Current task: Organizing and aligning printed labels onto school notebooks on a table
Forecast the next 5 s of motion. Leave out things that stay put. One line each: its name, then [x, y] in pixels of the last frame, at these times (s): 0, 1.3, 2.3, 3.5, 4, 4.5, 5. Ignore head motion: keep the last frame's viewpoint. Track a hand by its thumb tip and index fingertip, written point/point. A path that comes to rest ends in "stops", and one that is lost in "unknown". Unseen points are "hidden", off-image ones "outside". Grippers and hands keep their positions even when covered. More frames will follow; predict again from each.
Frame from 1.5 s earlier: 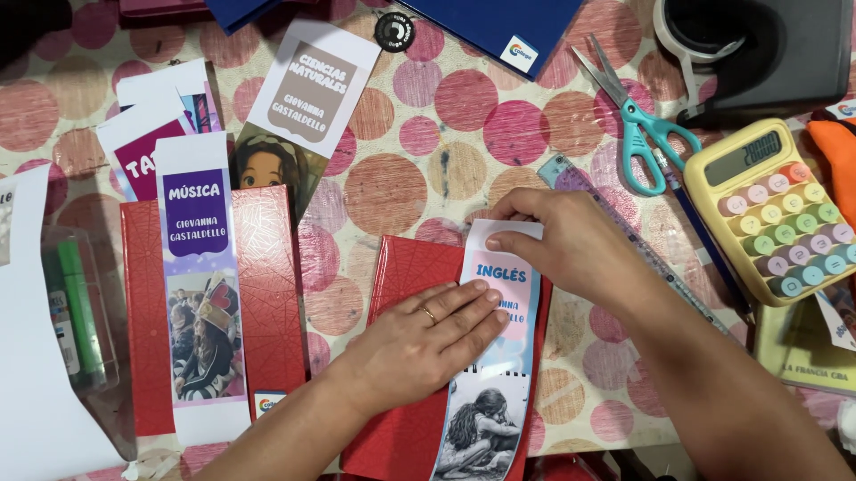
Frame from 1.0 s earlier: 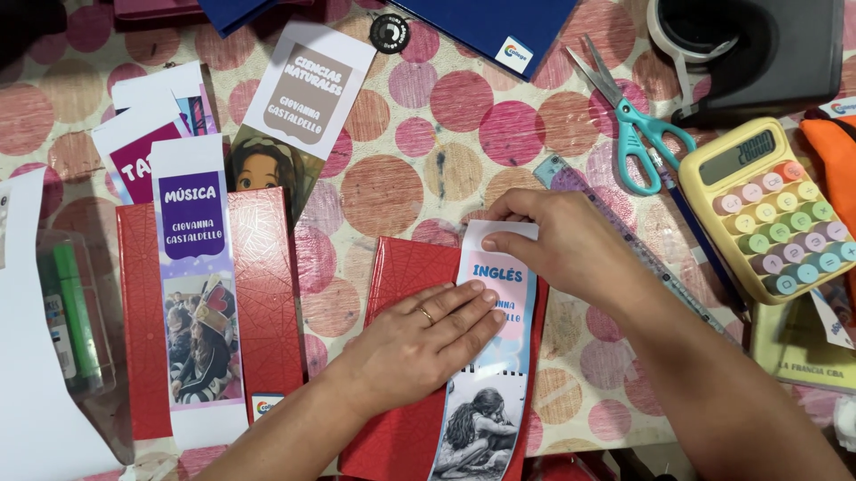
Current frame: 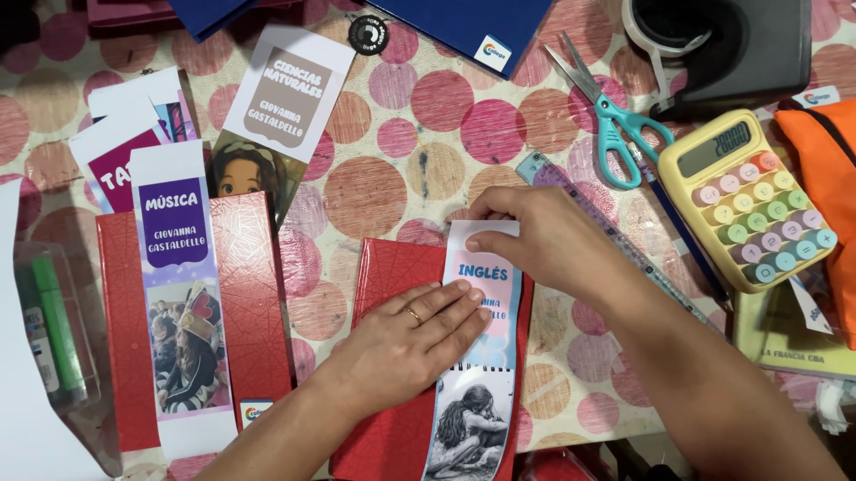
INGLÉS printed label: [476, 351] [475, 349] [476, 348] [471, 365] [459, 362] [495, 333] [489, 347]
translucent blue-purple ruler: [622, 253] [622, 253] [622, 253] [633, 281] [585, 281] [574, 273] [575, 272]
left hand: [455, 338]/[486, 316] [453, 333]/[479, 315] [452, 335]/[478, 316] [431, 323]/[442, 319] [439, 367]/[440, 339] [461, 339]/[454, 340] [458, 358]/[460, 344]
right hand: [470, 242]/[470, 227] [467, 241]/[473, 226] [548, 280]/[494, 261] [596, 270]/[600, 229] [534, 253]/[509, 230] [509, 252]/[484, 228] [521, 263]/[492, 235]

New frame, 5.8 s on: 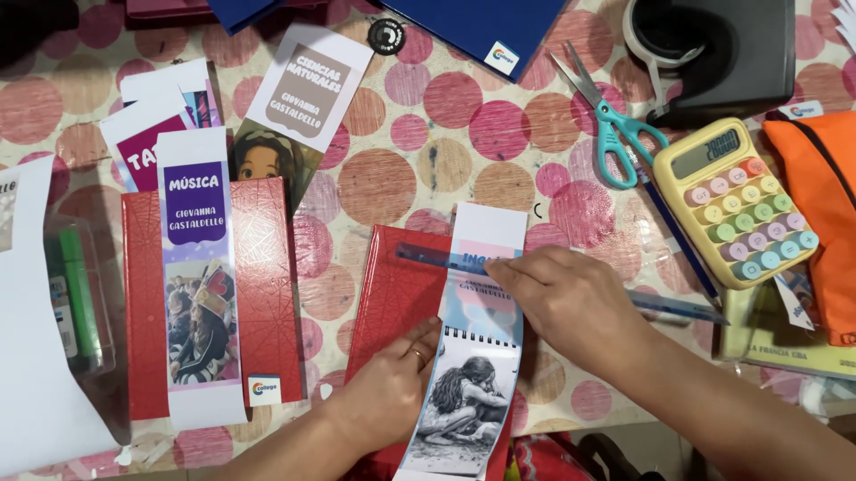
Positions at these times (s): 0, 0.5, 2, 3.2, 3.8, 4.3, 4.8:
INGLÉS printed label: [476, 343] [474, 350] [478, 348] [480, 351] [478, 353] [473, 357] [472, 367]
translucent blue-purple ruler: [559, 285] [559, 295] [559, 327] [550, 346] [547, 349] [543, 355] [544, 362]
left hand: [441, 373]/[456, 348] [453, 379]/[470, 346] [447, 412]/[466, 375] [434, 441]/[450, 415] [421, 455]/[445, 408] [424, 453]/[438, 414] [420, 439]/[438, 412]
right hand: [520, 285]/[492, 265] [522, 294]/[491, 275] [518, 325]/[489, 304] [508, 347]/[483, 325] [503, 348]/[482, 328] [508, 357]/[482, 336] [501, 358]/[480, 335]

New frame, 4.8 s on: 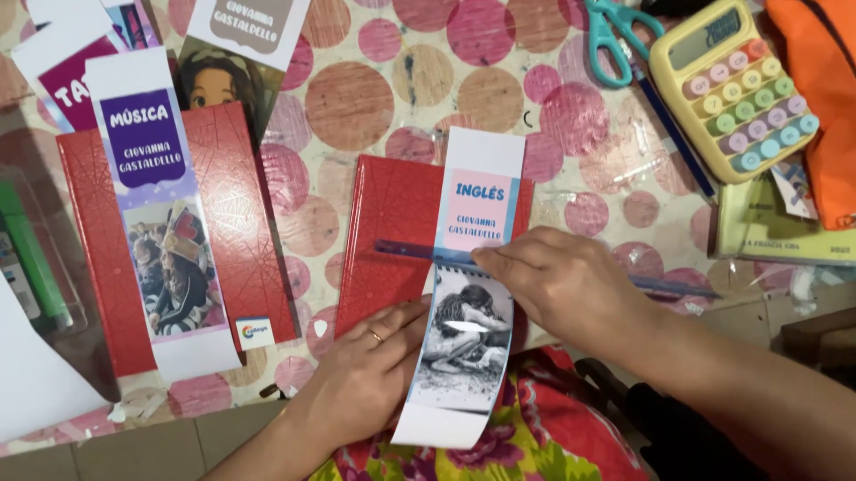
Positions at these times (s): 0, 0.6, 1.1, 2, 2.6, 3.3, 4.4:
translucent blue-purple ruler: [546, 270] [549, 276] [549, 280] [550, 277] [543, 282] [546, 282] [547, 308]
white label backing paper: hidden hidden hidden hidden hidden [460, 404] [445, 421]
left hand: [424, 359]/[440, 332] [414, 373]/[425, 343] [416, 376]/[430, 352] [421, 413]/[447, 394] [419, 405]/[416, 384] [451, 397]/[438, 390] [425, 421]/[416, 417]
right hand: [501, 272]/[478, 251] [508, 282]/[478, 258] [501, 283]/[479, 262] [510, 289]/[477, 257] [514, 290]/[482, 261] [527, 296]/[511, 272] [532, 314]/[510, 290]

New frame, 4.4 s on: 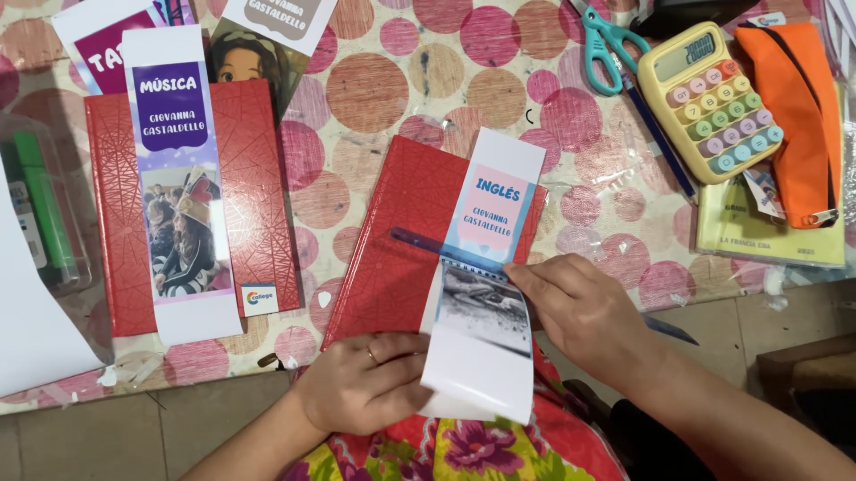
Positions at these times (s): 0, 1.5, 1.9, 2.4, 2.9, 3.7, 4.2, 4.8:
INGLÉS printed label: [486, 267] [474, 280] [476, 275] [474, 276] [472, 284] [471, 284] [472, 269] [474, 268]
translucent blue-purple ruler: [543, 286] [533, 314] [531, 316] [529, 326] [527, 337] [523, 348] [523, 331] [523, 334]
white label backing paper: [444, 387] [404, 386] [433, 390] [429, 396] [407, 391] [433, 435] [470, 426] [464, 404]
left hand: [425, 386]/[415, 384] [401, 380]/[423, 362] [411, 373]/[435, 363] [404, 385]/[432, 379] [415, 382]/[406, 382] [416, 397]/[389, 395] [421, 361]/[418, 364] [415, 381]/[421, 378]
right hand: [528, 293]/[509, 268] [519, 325]/[500, 296] [520, 326]/[498, 299] [516, 339]/[494, 310] [516, 348]/[493, 319] [522, 357]/[488, 332] [514, 343]/[491, 314] [507, 344]/[490, 319]

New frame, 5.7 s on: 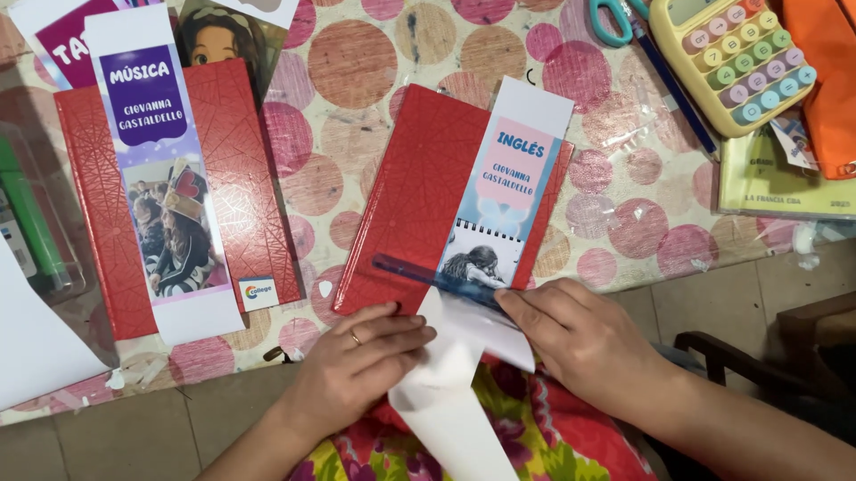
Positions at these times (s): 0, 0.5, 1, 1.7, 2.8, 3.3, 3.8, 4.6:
translucent blue-purple ruler: [532, 311] [534, 315] [530, 322] [527, 327] [522, 344] [519, 346] [519, 349] [513, 345]
white label backing paper: [445, 408] [452, 404] [452, 401] [442, 423] [432, 440] [429, 447] [422, 408] [395, 398]
left hand: [415, 365]/[417, 360] [413, 368]/[408, 370] [406, 374]/[393, 378] [406, 369]/[424, 349] [407, 377]/[433, 362] [408, 384]/[424, 371] [391, 397]/[400, 389] [350, 355]/[376, 335]
right hand: [524, 323]/[502, 294] [523, 325]/[500, 295] [517, 338]/[497, 306] [519, 343]/[493, 312] [511, 356]/[485, 328] stops

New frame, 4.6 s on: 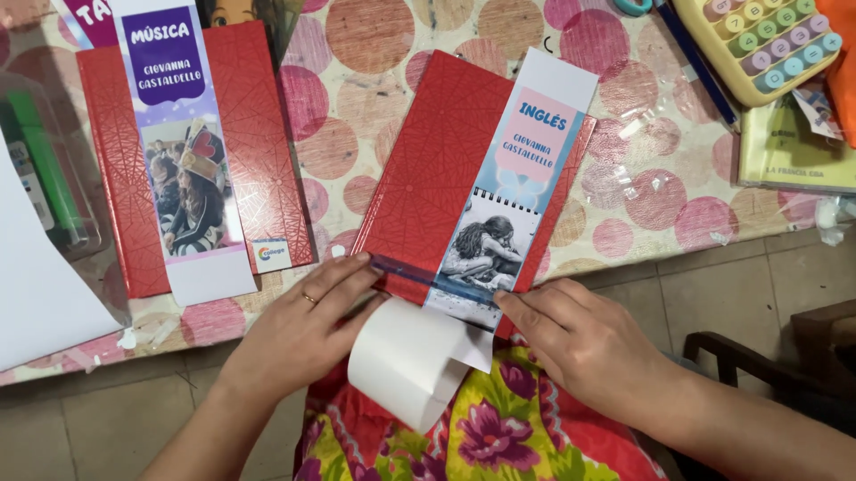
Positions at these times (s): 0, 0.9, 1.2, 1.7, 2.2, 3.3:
INGLÉS printed label: [506, 207] [508, 214] [527, 231] [525, 255] stops
red hardcover notebook: [469, 194] [474, 198] [496, 212] [497, 225] stops
translucent blue-purple ruler: [528, 311] [519, 338] [507, 350] [591, 256] [721, 119] [717, 155]
white label backing paper: [408, 362] [406, 365] [405, 364] [383, 382] [401, 363] outside
left hand: [363, 319]/[389, 299] [364, 313]/[387, 297] [362, 313]/[381, 295] [345, 325]/[362, 305] [363, 387]/[382, 374] [349, 283]/[408, 217]
right hand: [525, 328]/[500, 297] [522, 361]/[493, 326] [518, 375]/[489, 338] [616, 319]/[621, 289] [705, 135]/[735, 89] outside

